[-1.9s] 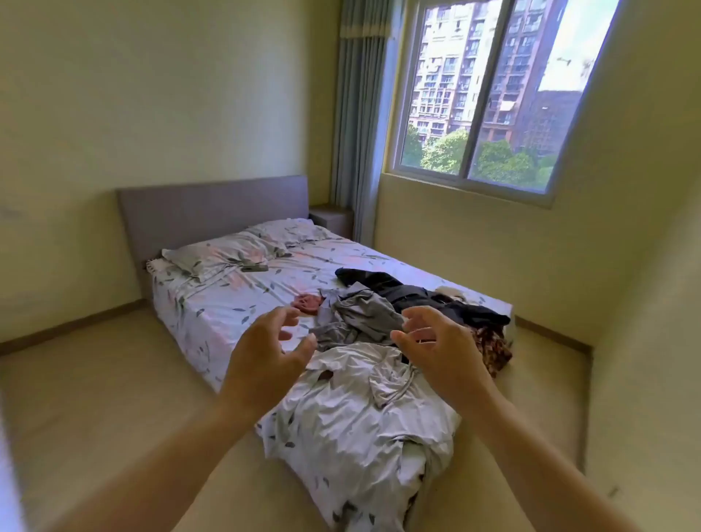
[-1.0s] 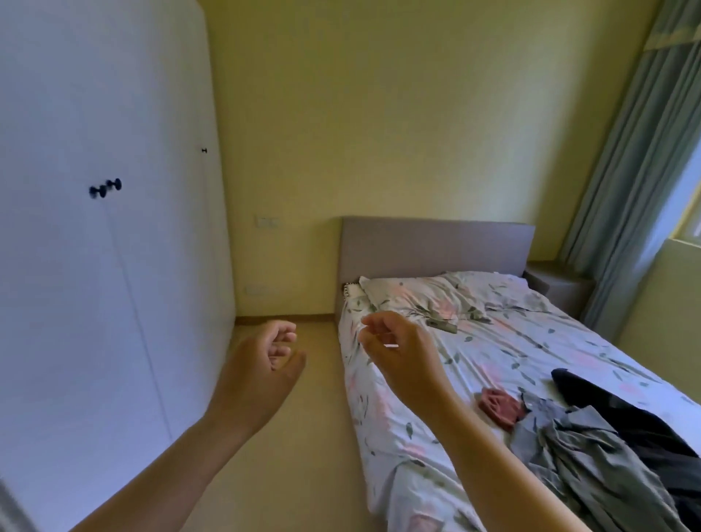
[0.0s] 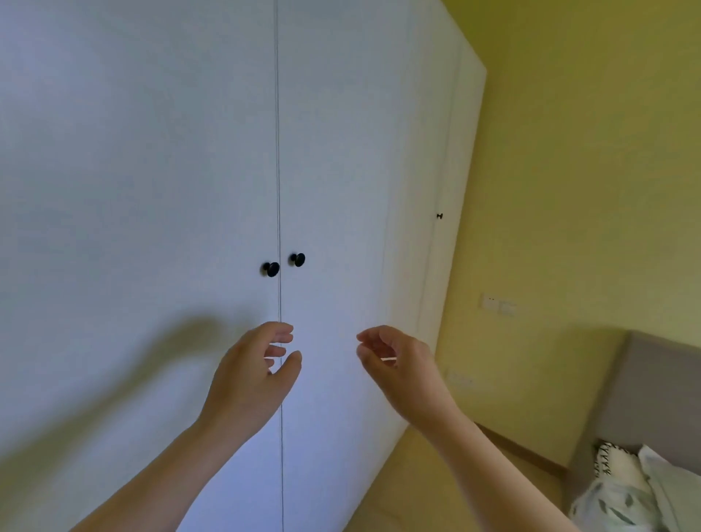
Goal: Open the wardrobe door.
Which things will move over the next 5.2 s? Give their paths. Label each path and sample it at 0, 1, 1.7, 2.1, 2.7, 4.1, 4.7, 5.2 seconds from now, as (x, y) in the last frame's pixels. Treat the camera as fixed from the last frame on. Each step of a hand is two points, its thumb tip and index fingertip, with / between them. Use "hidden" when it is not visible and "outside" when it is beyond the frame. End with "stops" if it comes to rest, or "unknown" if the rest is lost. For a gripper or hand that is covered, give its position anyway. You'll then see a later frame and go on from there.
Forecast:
white wardrobe door, right-hinged: (340, 247) (340, 247) (359, 219) (374, 221) (363, 232) (482, 260) (495, 256) (487, 219)
white wardrobe door, left-hinged: (142, 263) (142, 263) (162, 243) (238, 238) stops
left hand: (295, 354)/(296, 334) (273, 280)/(273, 262) (276, 276)/(278, 264) (315, 252)/(329, 239) (320, 251)/(334, 242) (438, 327)/(441, 310) (473, 316)/(479, 304) (401, 322)/(409, 310)
right hand: (362, 345)/(357, 333) (305, 265)/(300, 251) (326, 280)/(318, 268) (350, 287)/(346, 270) (309, 326)/(354, 274) (501, 329)/(507, 327) (519, 309)/(527, 317) (459, 312)/(461, 307)

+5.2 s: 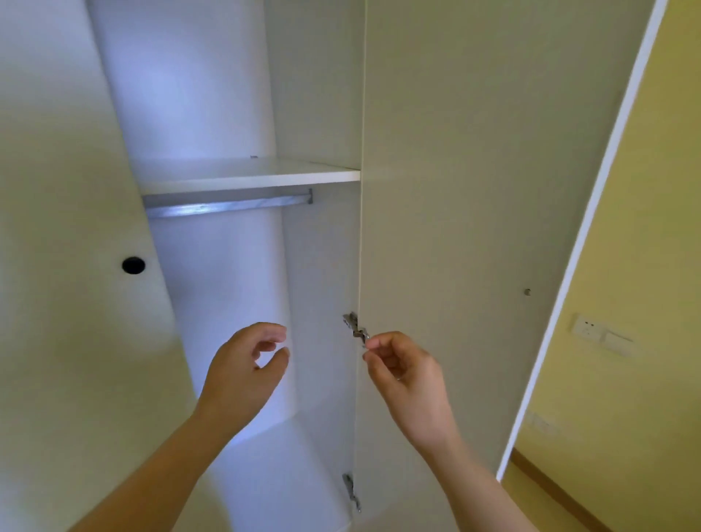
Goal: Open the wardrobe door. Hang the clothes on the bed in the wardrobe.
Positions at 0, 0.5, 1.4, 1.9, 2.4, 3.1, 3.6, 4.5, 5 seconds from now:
white wardrobe door, left-hinged: (77, 285) (77, 285) outside outside outside outside hidden hidden hidden
left hand: (283, 353)/(289, 339) (118, 314)/(113, 294) (138, 280)/(143, 281) (124, 310)/(125, 301) (57, 351)/(34, 326) unknown
right hand: (371, 356)/(365, 350) (231, 312)/(216, 309) (219, 239)/(212, 241) (125, 220)/(106, 227) (117, 231)/(108, 250) outside unknown

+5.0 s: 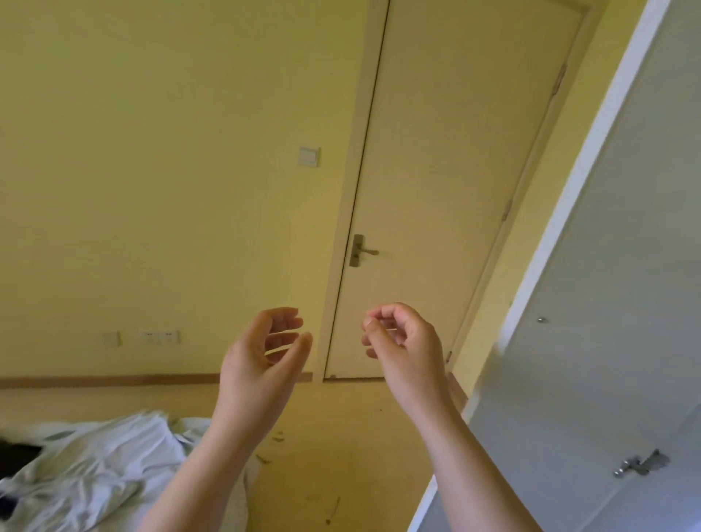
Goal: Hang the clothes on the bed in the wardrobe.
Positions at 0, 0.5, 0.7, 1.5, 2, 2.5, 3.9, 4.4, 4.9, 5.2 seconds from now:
left hand: (306, 335)/(302, 315) (164, 361)/(160, 347) (148, 352)/(141, 339) (85, 348)/(75, 341) (147, 305)/(137, 303) (139, 315)/(129, 313) (54, 350)/(48, 356) (4, 387)/outside outside outside
right hand: (368, 320)/(365, 319) (211, 335)/(208, 335) (189, 325)/(186, 325) (123, 312)/(119, 312) (163, 278)/(161, 277) (147, 280)/(145, 280) (26, 312)/(24, 313) outside outside outside

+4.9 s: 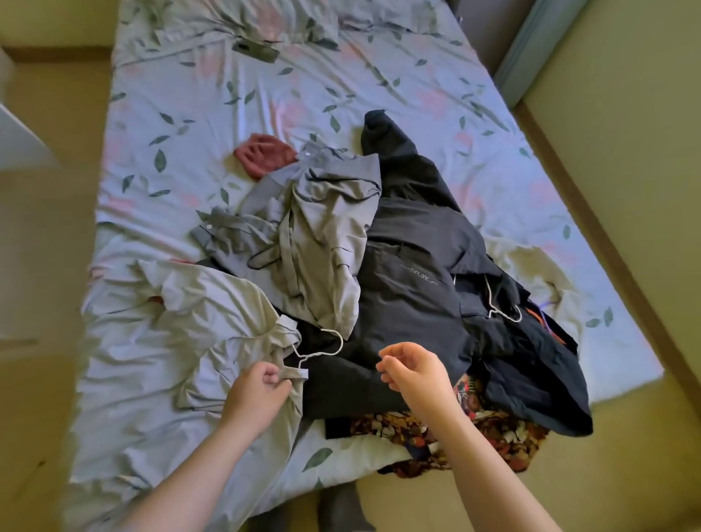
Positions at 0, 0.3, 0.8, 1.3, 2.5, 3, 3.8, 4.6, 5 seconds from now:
off-white shirt on white hanger: (181, 373) (181, 373) (192, 368) (176, 374) (149, 360) (154, 360) (120, 373) outside outside
grey shirt on dark hanger: (301, 236) (301, 236) (301, 236) (301, 236) (307, 229) (307, 231) (295, 244) (256, 210) (4, 120)
left hand: (288, 380)/(280, 372) (296, 376)/(287, 369) (314, 374)/(302, 367) (276, 367)/(283, 373) (225, 320)/(240, 323) (227, 319)/(243, 322) (188, 322)/(206, 325) outside unknown
right hand: (386, 356)/(379, 354) (363, 348)/(356, 345) (358, 341)/(351, 337) (353, 330)/(346, 327) (292, 292)/(296, 284) (297, 274)/(308, 273) (324, 262)/(331, 266) (108, 3)/(175, 108) unknown

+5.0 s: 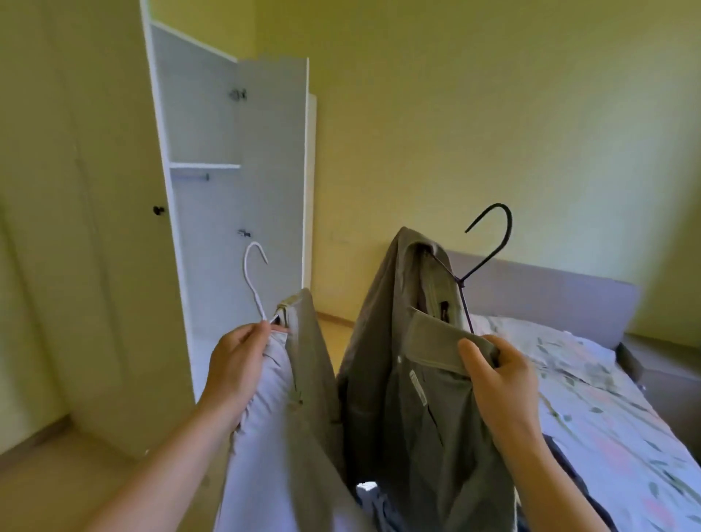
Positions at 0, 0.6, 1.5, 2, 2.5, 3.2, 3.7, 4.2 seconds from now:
off-white shirt on white hanger: (279, 439) (105, 486) outside (37, 371) (94, 320) (145, 334) (144, 334) (201, 317)
grey shirt on dark hanger: (422, 395) (273, 409) (109, 398) (129, 356) (153, 333) (201, 333) (198, 347) (245, 325)
left hand: (262, 317)/(285, 327) (92, 363)/(120, 366) outside/(16, 355) (61, 311)/(70, 321) (130, 286)/(124, 302) (182, 303)/(180, 313) (186, 298)/(182, 304) (222, 282)/(221, 294)
right hand: (461, 342)/(457, 354) (304, 338)/(300, 355) (149, 330)/(154, 348) (152, 310)/(141, 318) (180, 296)/(173, 305) (219, 297)/(214, 307) (225, 309)/(221, 324) (265, 294)/(264, 306)

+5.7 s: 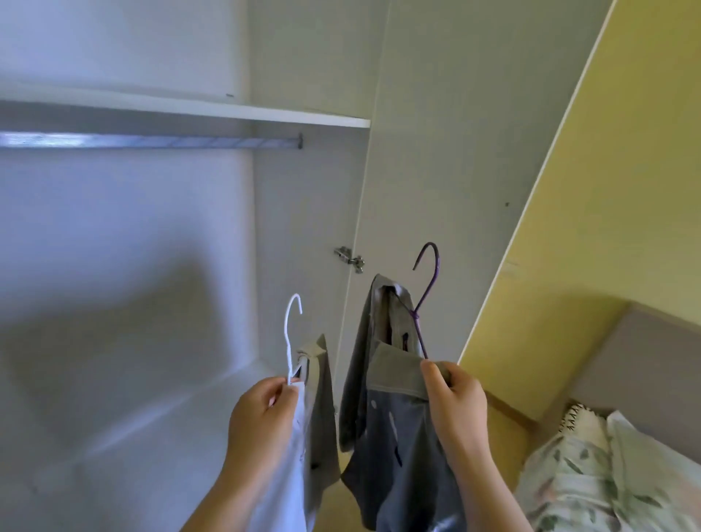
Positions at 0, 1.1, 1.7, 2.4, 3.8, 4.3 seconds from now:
off-white shirt on white hanger: (301, 444) (159, 352) (71, 324) (71, 299) (62, 311) (59, 330)
grey shirt on dark hanger: (400, 422) (239, 303) (186, 287) (190, 280) (137, 283) (115, 291)
left hand: (293, 384)/(294, 403) (120, 295)/(131, 306) (27, 219)/(48, 232) outside/(9, 193) (14, 256)/(25, 271) (14, 254)/(32, 266)
right hand: (427, 364)/(421, 388) (243, 252)/(242, 260) (196, 228)/(192, 238) (190, 222)/(188, 236) (113, 199)/(116, 214) (74, 189)/(75, 201)

